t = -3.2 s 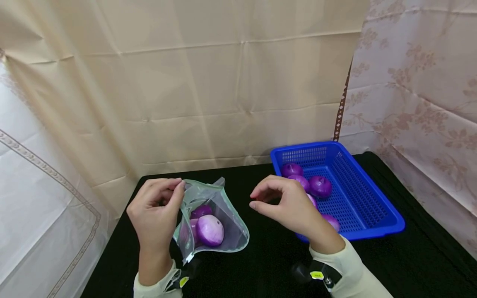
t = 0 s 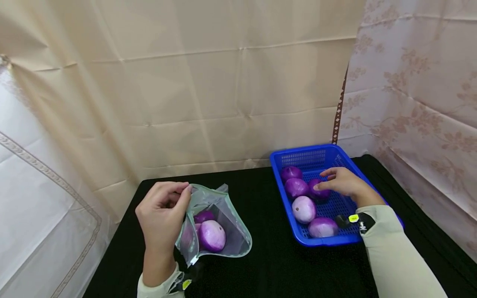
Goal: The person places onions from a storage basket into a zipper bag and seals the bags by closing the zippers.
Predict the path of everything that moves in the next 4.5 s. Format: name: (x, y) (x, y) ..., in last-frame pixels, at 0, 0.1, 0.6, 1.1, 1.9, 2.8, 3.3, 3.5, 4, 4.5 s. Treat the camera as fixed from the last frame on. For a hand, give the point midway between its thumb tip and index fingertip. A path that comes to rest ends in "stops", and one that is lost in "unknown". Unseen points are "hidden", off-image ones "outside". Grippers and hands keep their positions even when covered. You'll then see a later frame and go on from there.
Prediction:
purple onion: (319, 190) (319, 190) (319, 189) (318, 187) (318, 184) (318, 180) (320, 176) (320, 175) (317, 174) (319, 170)
right hand: (318, 181) (317, 182) (320, 184) (320, 186) (320, 185) (318, 178) (319, 173) (319, 172) (319, 171) (325, 168)

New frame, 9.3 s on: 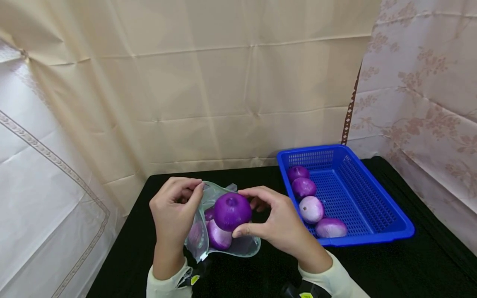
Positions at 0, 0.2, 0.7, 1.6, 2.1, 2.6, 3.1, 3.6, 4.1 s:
purple onion: (233, 212) (230, 212) (226, 215) (230, 236) stops
right hand: (237, 213) (235, 213) (232, 213) (234, 216) (234, 216) (233, 211) (238, 199) (253, 184) (269, 175)

